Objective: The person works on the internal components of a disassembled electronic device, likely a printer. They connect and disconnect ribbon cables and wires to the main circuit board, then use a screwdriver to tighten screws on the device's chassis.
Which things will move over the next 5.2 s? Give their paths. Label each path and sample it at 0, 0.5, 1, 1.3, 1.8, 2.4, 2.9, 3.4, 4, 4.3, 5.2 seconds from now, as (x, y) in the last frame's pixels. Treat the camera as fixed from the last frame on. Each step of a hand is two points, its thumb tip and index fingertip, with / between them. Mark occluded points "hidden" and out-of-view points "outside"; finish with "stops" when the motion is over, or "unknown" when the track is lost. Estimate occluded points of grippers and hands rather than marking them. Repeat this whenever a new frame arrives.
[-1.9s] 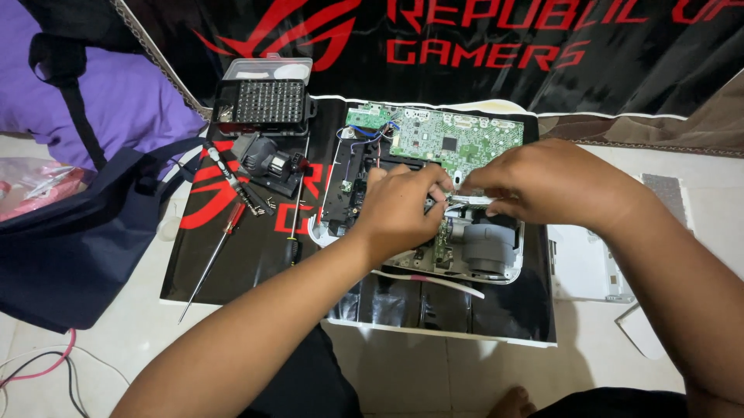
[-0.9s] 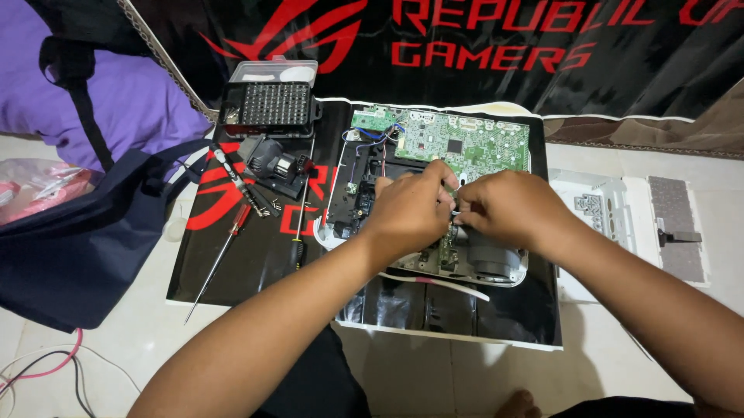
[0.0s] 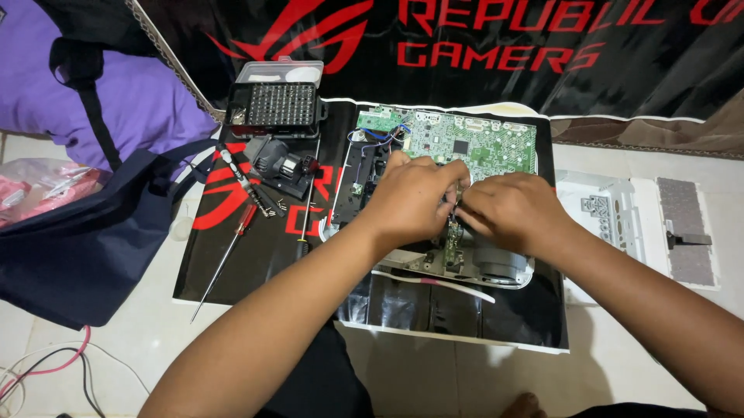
white flat ribbon cable: (458, 207) (457, 204) (449, 187) (452, 185) (452, 170) (455, 159) stops
left hand: (443, 204)/(464, 177) (441, 205)/(467, 172) (434, 194)/(457, 157) (444, 195)/(459, 145) (448, 170)/(437, 135) (426, 163)/(412, 132) (392, 168)/(389, 131) (409, 177)/(416, 143) (449, 222)/(443, 193) (448, 232)/(451, 215) (447, 233)/(451, 214)
right hand: (464, 205)/(474, 208) (473, 201)/(462, 201) (465, 193)/(466, 181) (462, 176)/(463, 176) (461, 159)/(457, 160) (459, 152)/(451, 144) (453, 156)/(452, 152) (460, 154)/(454, 146) (452, 156)/(456, 153) (450, 155)/(456, 154) (451, 154)/(448, 147)

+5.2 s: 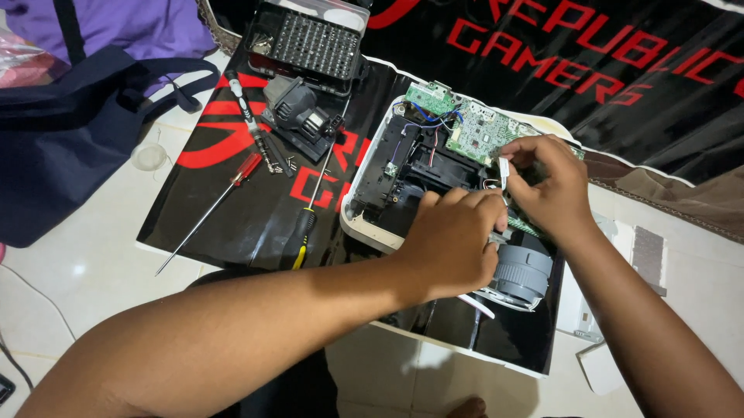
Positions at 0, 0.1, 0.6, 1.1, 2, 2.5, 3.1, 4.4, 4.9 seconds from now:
left hand: (491, 247)/(497, 228) (494, 249)/(501, 230) (501, 260)/(510, 237) (498, 261)/(508, 240) (494, 259)/(505, 240) stops
right hand: (502, 161)/(504, 153) (502, 160)/(505, 151) (502, 159)/(515, 139) (502, 161)/(523, 138) (497, 161)/(520, 136) (499, 161)/(526, 135) (500, 163)/(524, 137) (512, 162)/(508, 138) (512, 162)/(506, 137)

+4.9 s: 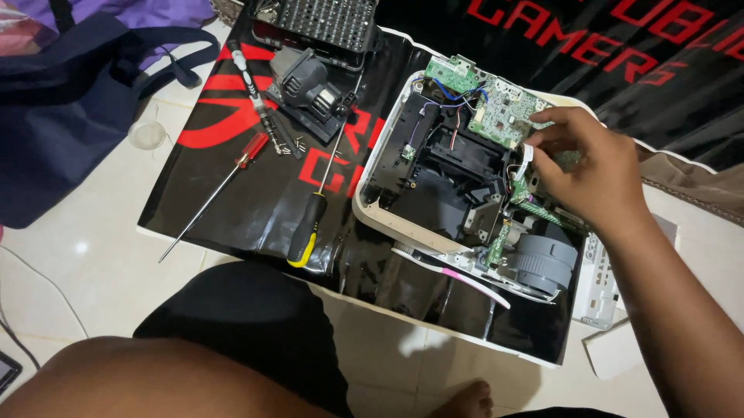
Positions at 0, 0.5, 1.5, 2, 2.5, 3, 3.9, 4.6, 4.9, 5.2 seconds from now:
right hand: (540, 151)/(535, 123) (537, 157)/(528, 129) (537, 155)/(531, 149) (533, 153)/(528, 148) (534, 148)/(532, 147) (528, 148)/(530, 148) (532, 151)/(537, 152) stops

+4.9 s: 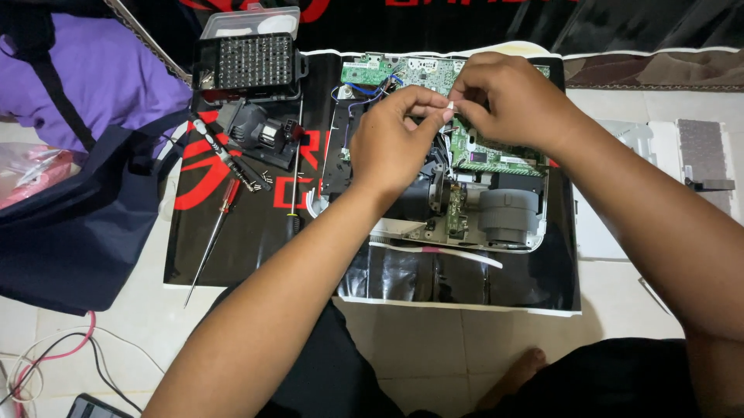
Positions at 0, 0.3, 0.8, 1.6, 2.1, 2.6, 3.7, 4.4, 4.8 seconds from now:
left hand: (449, 109)/(450, 109) (448, 108)/(445, 108) (447, 108)/(445, 108) (446, 113)/(445, 114) (448, 120)/(447, 118) (445, 124)/(446, 120) (457, 141)/(443, 119) (442, 118)/(444, 109) (450, 117)/(447, 112)

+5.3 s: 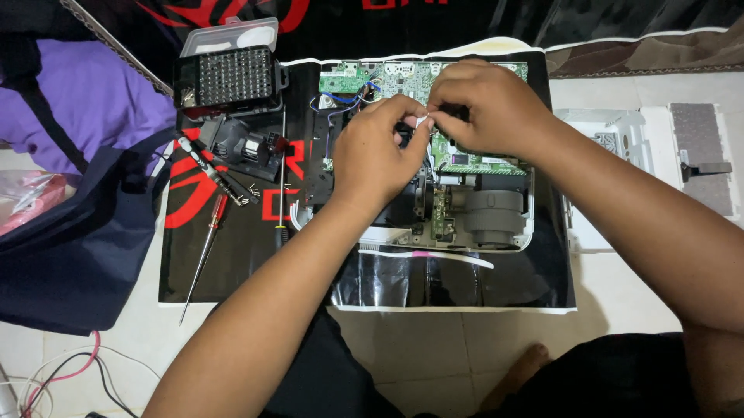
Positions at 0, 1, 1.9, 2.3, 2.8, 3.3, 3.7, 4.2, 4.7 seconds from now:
left hand: (425, 124)/(425, 119) (432, 127)/(425, 125) (424, 118)/(416, 121) (422, 123)/(417, 121) (421, 131)/(427, 125) (415, 138)/(425, 132) (410, 147)/(425, 134) (421, 152)/(427, 142) (423, 152)/(427, 144)
right hand: (433, 113)/(434, 113) (434, 122)/(434, 111) (429, 118)/(432, 112) (436, 121)/(431, 110) (444, 116)/(429, 112) (452, 109)/(430, 114) (447, 110)/(428, 111) (443, 112)/(422, 111) (437, 114)/(431, 112)

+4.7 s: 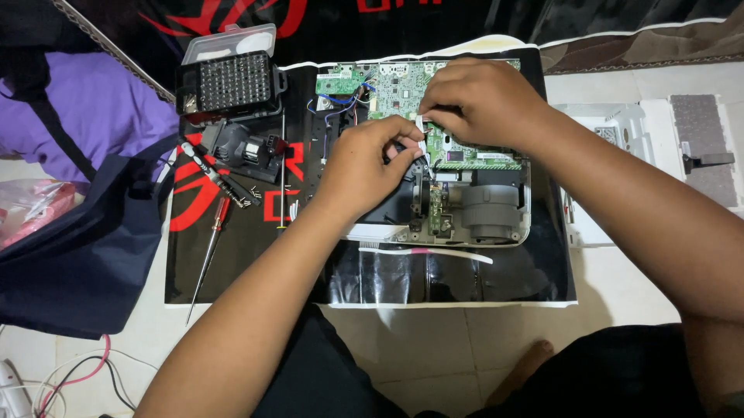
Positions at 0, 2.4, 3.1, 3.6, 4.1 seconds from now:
white flat ribbon cable: (420, 125) (423, 146) stops
left hand: (416, 151)/(420, 143) (320, 113)/(308, 95) (328, 136)/(318, 106) (298, 163)/(304, 156) (307, 171)/(321, 160)

